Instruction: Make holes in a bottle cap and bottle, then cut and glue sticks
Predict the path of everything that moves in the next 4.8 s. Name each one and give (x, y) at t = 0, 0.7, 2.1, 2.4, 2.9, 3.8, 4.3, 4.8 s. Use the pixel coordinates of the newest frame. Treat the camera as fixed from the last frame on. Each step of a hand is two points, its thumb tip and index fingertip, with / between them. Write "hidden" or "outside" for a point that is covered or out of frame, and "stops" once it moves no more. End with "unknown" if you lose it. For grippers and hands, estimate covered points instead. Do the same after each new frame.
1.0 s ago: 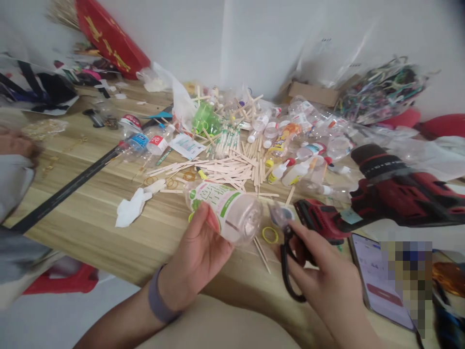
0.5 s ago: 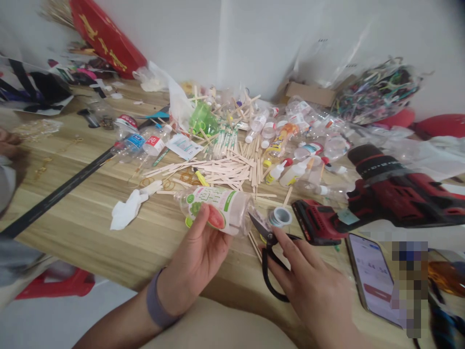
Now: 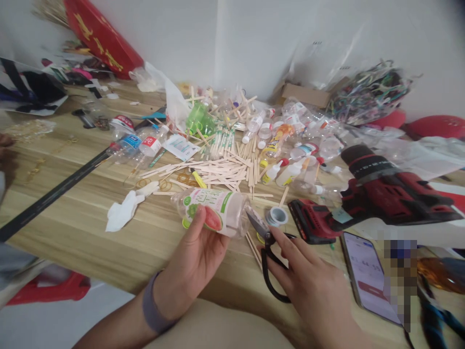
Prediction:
clear plastic bottle with green and white label: (214, 210) (215, 209) (219, 214) (221, 212) (221, 214) (217, 213) (221, 220) (228, 224)
black scissors: (273, 252) (280, 236) (297, 244) (290, 254) (296, 250) (284, 259) (273, 252) (254, 266)
left hand: (205, 202)/(206, 215) (210, 202)/(211, 216) (214, 209)/(212, 229) (213, 205)/(211, 226) (215, 206)/(211, 229) (210, 203)/(215, 198) (203, 200)/(218, 202) (220, 209)/(228, 204)
right hand: (269, 250)/(271, 228) (274, 237)/(275, 218) (299, 242)/(289, 226) (270, 255)/(271, 242) (276, 256)/(280, 228) (257, 256)/(259, 246) (270, 253)/(263, 233) (261, 260)/(254, 251)

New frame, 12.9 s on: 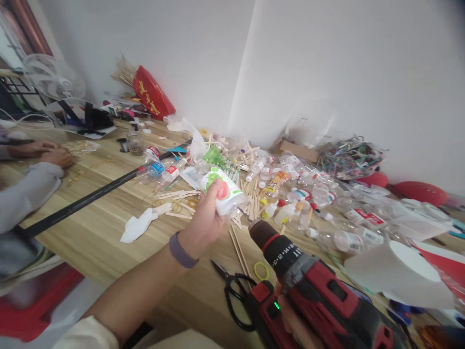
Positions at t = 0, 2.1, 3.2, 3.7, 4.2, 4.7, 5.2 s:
clear plastic bottle with green and white label: (222, 191) (212, 214) (228, 217) (236, 231) (223, 222) (217, 217) (209, 213)
long thin wooden stick: hidden (244, 256) (244, 256) (244, 256) (244, 256) (241, 247) (238, 240)
left hand: (227, 183)/(228, 182) (208, 201)/(217, 196) (224, 201)/(230, 205) (240, 220)/(227, 236) (222, 208)/(214, 222) (213, 204)/(214, 209) (205, 200)/(205, 205)

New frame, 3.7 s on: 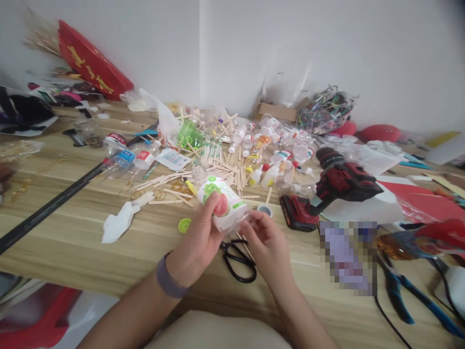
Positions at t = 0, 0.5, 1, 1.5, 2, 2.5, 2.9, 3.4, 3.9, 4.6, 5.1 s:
clear plastic bottle with green and white label: (221, 203) (208, 196) (201, 194) (192, 191) (188, 187) (192, 189) (195, 191) (206, 196) (208, 199) (191, 193) (192, 196)
black scissors: (236, 258) (236, 258) (236, 258) (236, 258) (236, 258) (236, 258) (236, 258) (236, 258) (236, 258) (231, 253) (246, 231)
long thin wooden stick: (235, 223) (235, 223) (231, 215) (228, 210) (222, 205) (224, 206) (228, 209) (228, 213) (228, 218) (266, 228) (266, 228)
left hand: (223, 191)/(213, 209) (204, 183)/(198, 199) (194, 181)/(197, 186) (185, 179)/(186, 184) (185, 176)/(183, 191) unknown
right hand: (242, 221)/(242, 219) (248, 237)/(244, 239) (235, 223)/(239, 226) (239, 214)/(235, 215) (245, 225)/(235, 216) (249, 224)/(240, 219) (252, 226)/(242, 217) (234, 219)/(228, 225) (229, 220)/(226, 238) (241, 259)/(230, 245) (250, 237)/(242, 217)

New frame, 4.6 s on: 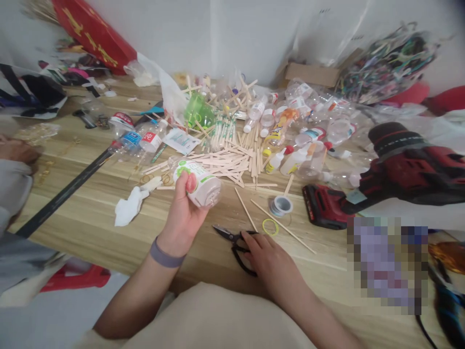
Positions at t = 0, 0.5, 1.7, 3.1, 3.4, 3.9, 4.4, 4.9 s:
clear plastic bottle with green and white label: (197, 183) (198, 186) (201, 180) (197, 181) (194, 180) (199, 184) (190, 171) (195, 180)
black scissors: (242, 246) (261, 233) (249, 219) (248, 213) (250, 236) (252, 233) (249, 238) (257, 255)
left hand: (188, 170)/(189, 186) (188, 172)/(192, 176) (203, 175)/(197, 186) (203, 174)/(199, 186) (189, 173)/(188, 188) (203, 182)/(195, 192) (177, 157)/(187, 159) (181, 167)/(194, 165)
right hand: (252, 251)/(240, 236) (265, 238)/(256, 212) (247, 224)/(234, 205) (258, 223)/(235, 201) (254, 216)/(217, 216) (239, 226)/(223, 216) (248, 242)/(238, 217) (240, 252)/(241, 224)

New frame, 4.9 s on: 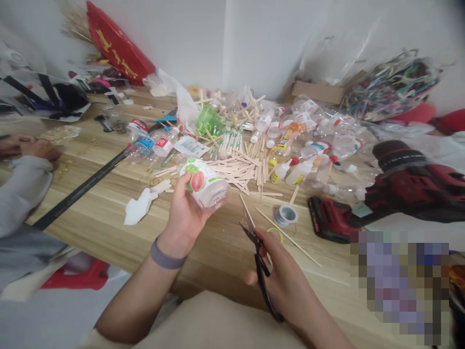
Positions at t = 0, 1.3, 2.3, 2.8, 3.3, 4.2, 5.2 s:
clear plastic bottle with green and white label: (204, 184) (208, 188) (207, 186) (207, 184) (210, 187) (205, 179) (216, 187)
black scissors: (262, 262) (262, 228) (244, 232) (248, 246) (255, 243) (245, 256) (245, 256)
long thin wooden stick: (288, 238) (288, 238) (288, 238) (288, 238) (288, 238) (288, 238) (253, 226)
left hand: (193, 171)/(204, 170) (210, 178)/(213, 179) (214, 192)/(210, 182) (206, 179)/(212, 178) (210, 186)/(214, 181) (195, 167)/(204, 170) (215, 181)/(214, 177)
right hand: (245, 258)/(246, 230) (274, 229)/(253, 209) (231, 227)/(229, 222) (246, 217)/(215, 237) (242, 225)/(223, 238) (271, 245)/(266, 242) (275, 252)/(270, 252)

